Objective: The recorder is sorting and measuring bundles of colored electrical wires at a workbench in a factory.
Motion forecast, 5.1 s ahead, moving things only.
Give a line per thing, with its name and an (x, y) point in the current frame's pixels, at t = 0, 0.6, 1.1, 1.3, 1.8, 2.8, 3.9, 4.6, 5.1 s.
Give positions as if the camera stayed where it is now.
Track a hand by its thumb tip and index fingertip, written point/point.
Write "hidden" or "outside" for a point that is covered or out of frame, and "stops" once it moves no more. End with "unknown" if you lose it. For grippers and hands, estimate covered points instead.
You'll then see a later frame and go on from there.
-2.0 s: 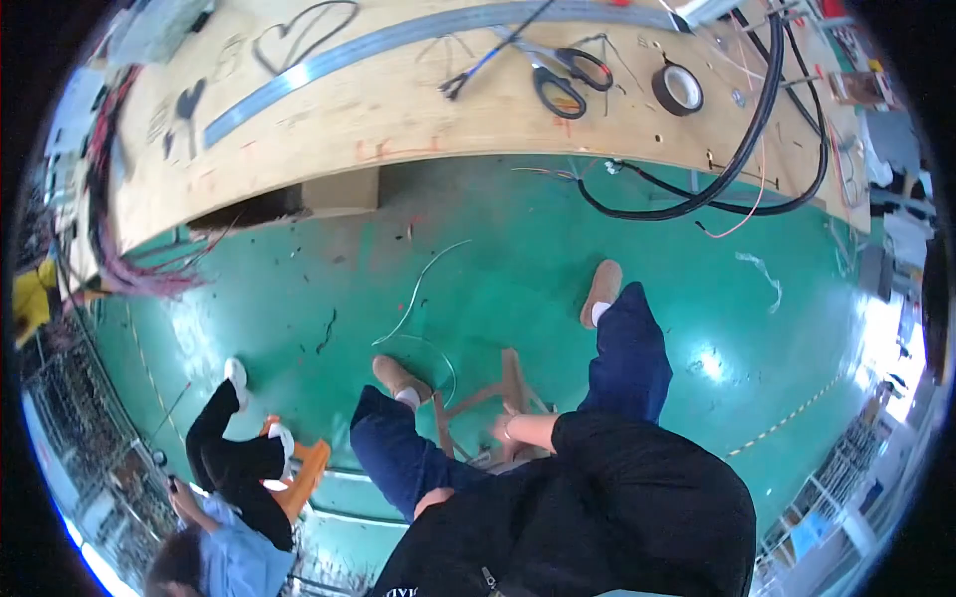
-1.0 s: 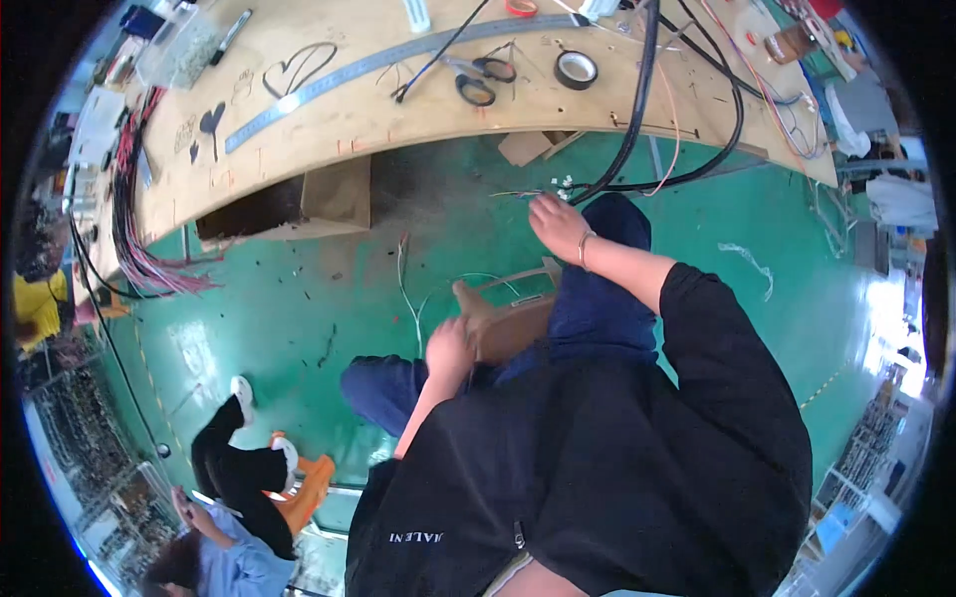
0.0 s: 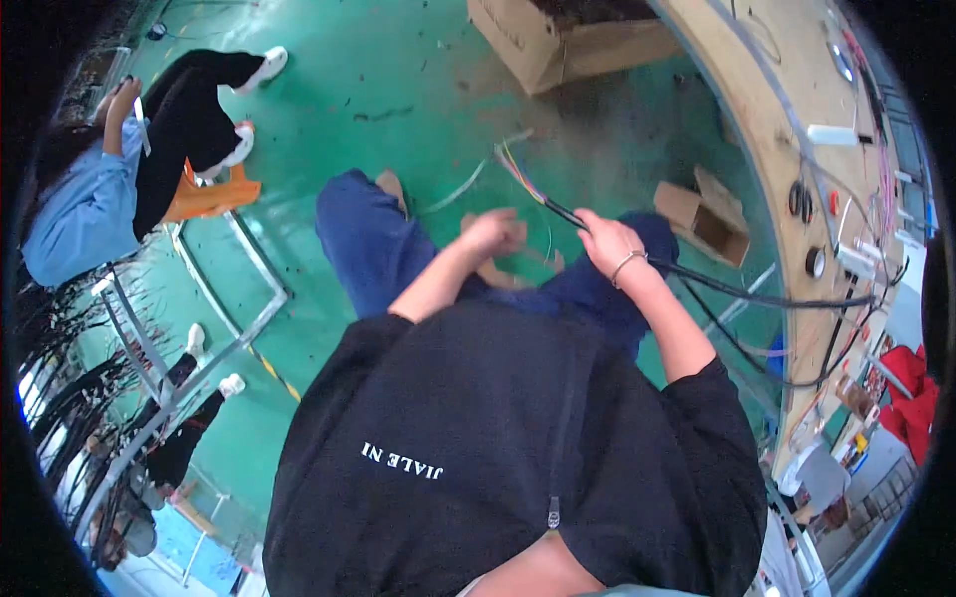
black cable with colored wire ends: (541, 199) (518, 252) (545, 260) (559, 263) (584, 278) (613, 262) (547, 222) (544, 229) (540, 230)
left hand: (514, 233)/(518, 222) (481, 254)/(488, 224) (530, 306)/(530, 267) (546, 326)/(545, 265) (586, 310)/(600, 269) (580, 298)/(563, 283) (529, 240)/(526, 233) (518, 238)/(520, 224) (518, 242)/(520, 228)
right hand: (587, 237)/(583, 223) (609, 314)/(600, 296) (617, 321)/(605, 302) (628, 330)/(619, 311) (638, 314)/(631, 291) (595, 230)/(573, 212) (556, 241)/(537, 219) (547, 251)/(531, 242) (540, 255)/(531, 243)

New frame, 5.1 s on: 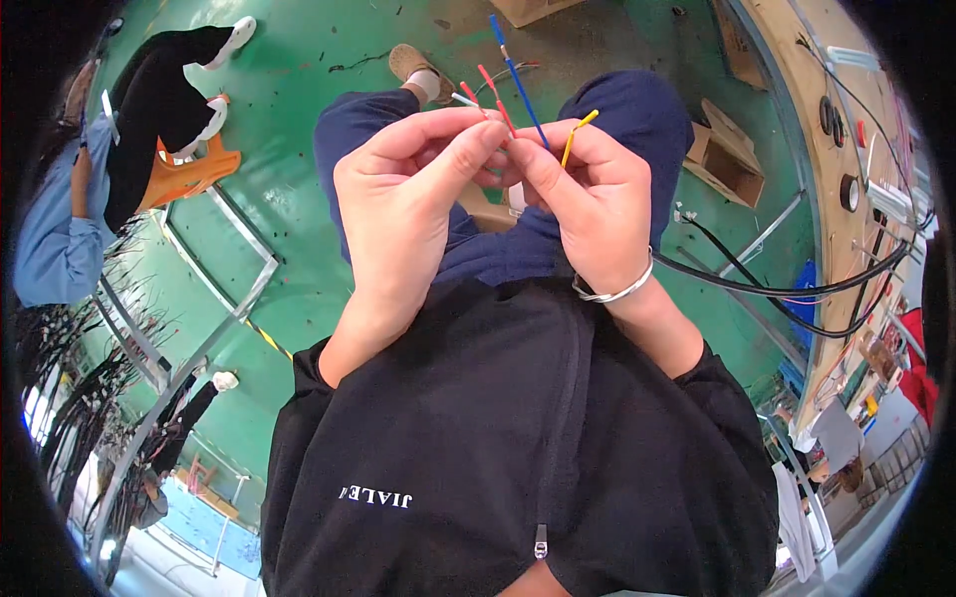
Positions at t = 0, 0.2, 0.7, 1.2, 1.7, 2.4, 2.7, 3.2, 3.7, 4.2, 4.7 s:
black cable with colored wire ends: (529, 142) (524, 145) (519, 151) (521, 148) (521, 149) (517, 151) (520, 143) (520, 138) (518, 138) (513, 136) (508, 113)
left hand: (488, 127)/(491, 113) (479, 126)/(485, 115) (485, 132)/(494, 118) (485, 132)/(496, 119) (483, 133)/(492, 118) (470, 109)/(476, 102) (478, 110)/(483, 101) (485, 113)/(490, 102) unknown
right hand: (522, 150)/(511, 138) (524, 156)/(509, 142) (525, 160)/(503, 152) (525, 157)/(503, 148) (529, 159)/(508, 143) (568, 100)/(528, 94) (543, 118)/(524, 119) (532, 138)/(529, 129) (524, 145)/(522, 140) (535, 126)/(513, 121) (521, 110)/(486, 119)

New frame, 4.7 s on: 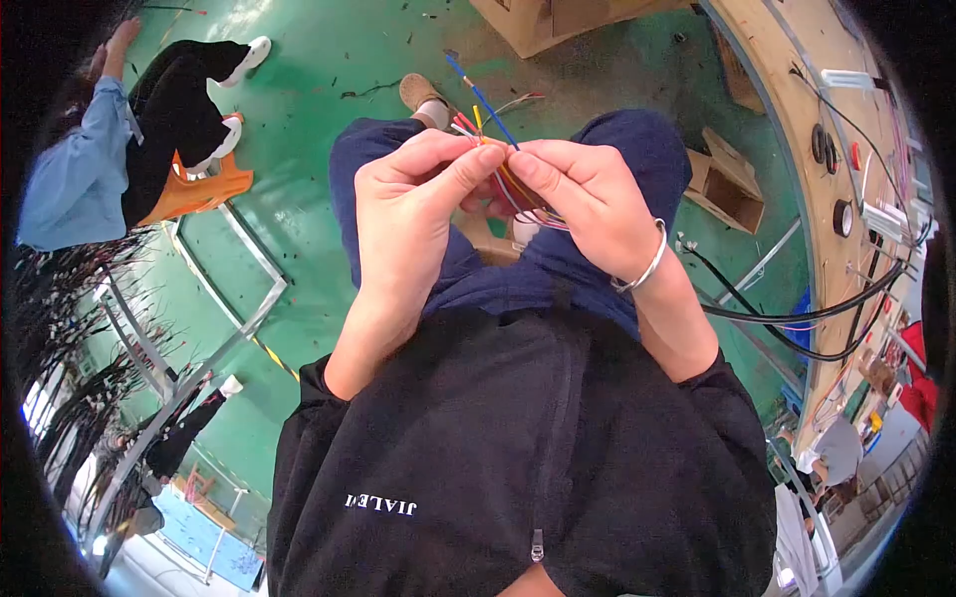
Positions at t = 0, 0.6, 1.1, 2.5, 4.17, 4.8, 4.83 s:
black cable with colored wire ends: (508, 164) (506, 159) (504, 165) (537, 97) (563, 91) (547, 49) (554, 48)
left hand: (493, 153)/(496, 148) (491, 149)/(496, 146) (492, 158)/(499, 155) (527, 87)/(539, 85) unknown
right hand: (519, 162)/(488, 168) (514, 175)/(489, 190) (513, 187)/(498, 205) (564, 115)/(548, 142) (567, 80)/(555, 91) (548, 10)/(528, 22) (555, 1)/(535, 12)

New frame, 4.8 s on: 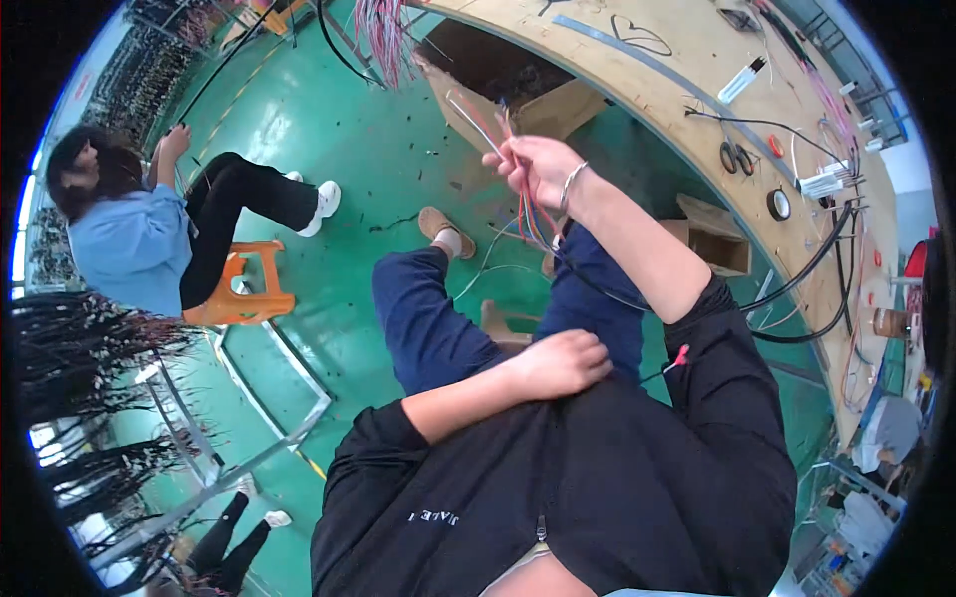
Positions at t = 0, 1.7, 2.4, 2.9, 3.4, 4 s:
black cable with colored wire ends: (520, 173) (522, 243) (524, 233) (528, 218) (579, 133) (550, 59)
thin black wire with red connector: (657, 373) hidden hidden (474, 101) stops
left hand: (584, 379)/(605, 366) (504, 242)/(506, 232) (518, 237)/(532, 231) (524, 222)/(535, 220) (568, 120)/(582, 125) (537, 51)/(546, 53)
right hand: (513, 138)/(502, 150) (533, 252)/(523, 267) (539, 246)/(508, 239) (543, 236)/(520, 230) (592, 149)/(593, 140) (564, 66)/(565, 62)

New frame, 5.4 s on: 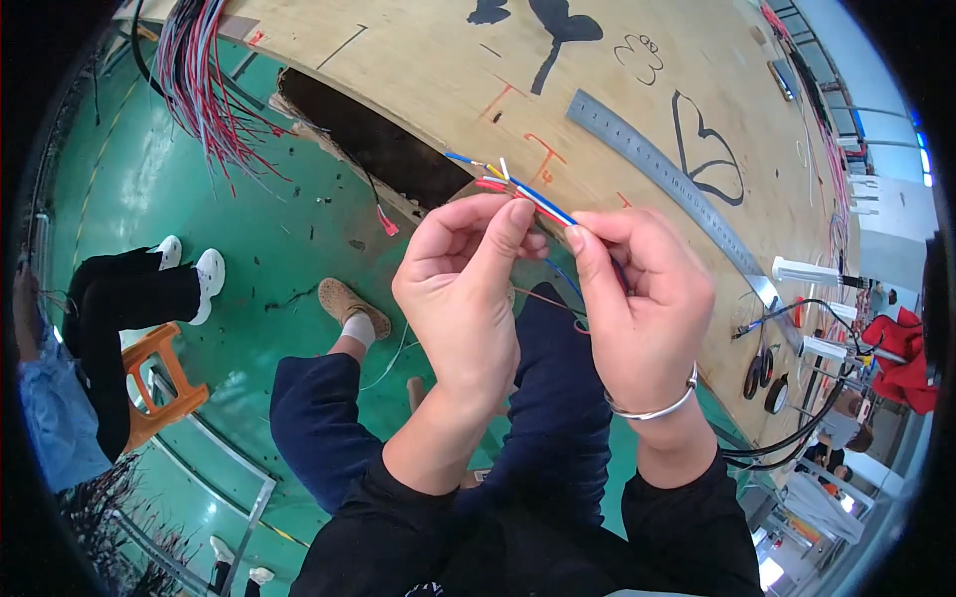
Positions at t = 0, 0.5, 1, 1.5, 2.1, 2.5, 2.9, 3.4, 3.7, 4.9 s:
black cable with colored wire ends: (541, 203) (538, 199) (542, 202) (541, 203) (544, 201) (541, 202) (541, 200) (539, 198) (542, 198) (559, 228)
left hand: (516, 204)/(508, 197) (524, 205)/(463, 165) (520, 203)/(468, 145) (500, 203)/(512, 165) (485, 192)/(514, 161) (489, 178)/(517, 155) (492, 173)/(510, 153) (491, 183)/(497, 159) (492, 211)/(505, 185) (543, 221)/(554, 188)
right hand: (581, 239)/(589, 230) (581, 239)/(591, 229) (584, 233)/(587, 224) (583, 233)/(587, 228) (582, 231)/(587, 228) (583, 233)/(588, 230) (588, 233)/(591, 233) (586, 230)/(591, 227) (583, 228)/(592, 224) (594, 255)/(597, 241)

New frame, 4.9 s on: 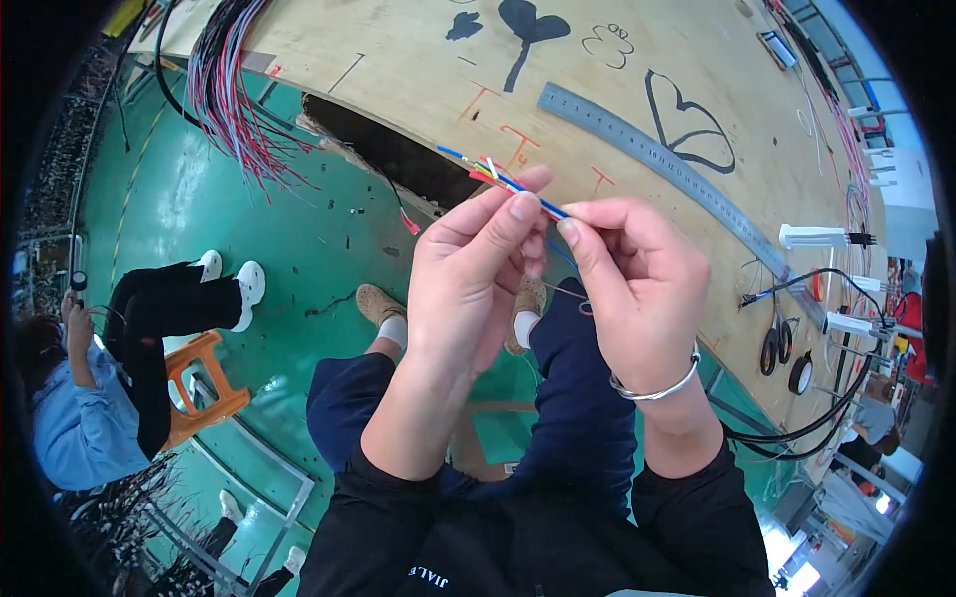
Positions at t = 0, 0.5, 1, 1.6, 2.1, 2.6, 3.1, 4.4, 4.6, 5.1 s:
black cable with colored wire ends: (541, 204) (540, 209) (517, 220) (520, 210) (524, 209) (525, 203) (535, 207) (474, 185) (530, 185) (529, 186)
left hand: (521, 198)/(535, 172) (515, 197)/(531, 178) (493, 209)/(506, 191) (494, 202)/(507, 196) (500, 192)/(504, 193) (497, 179)/(500, 188) (500, 179)/(498, 187) (438, 159)/(443, 160) (490, 159)/(489, 158) (496, 165)/(493, 167)
right hand: (576, 227)/(578, 214) (572, 227)/(573, 217) (545, 236)/(546, 225) (548, 235)/(549, 214) (550, 231)/(548, 216) (552, 234)/(556, 223) (566, 246)/(573, 233) (507, 242)/(512, 239) (548, 220)/(543, 224) (556, 219)/(556, 247)

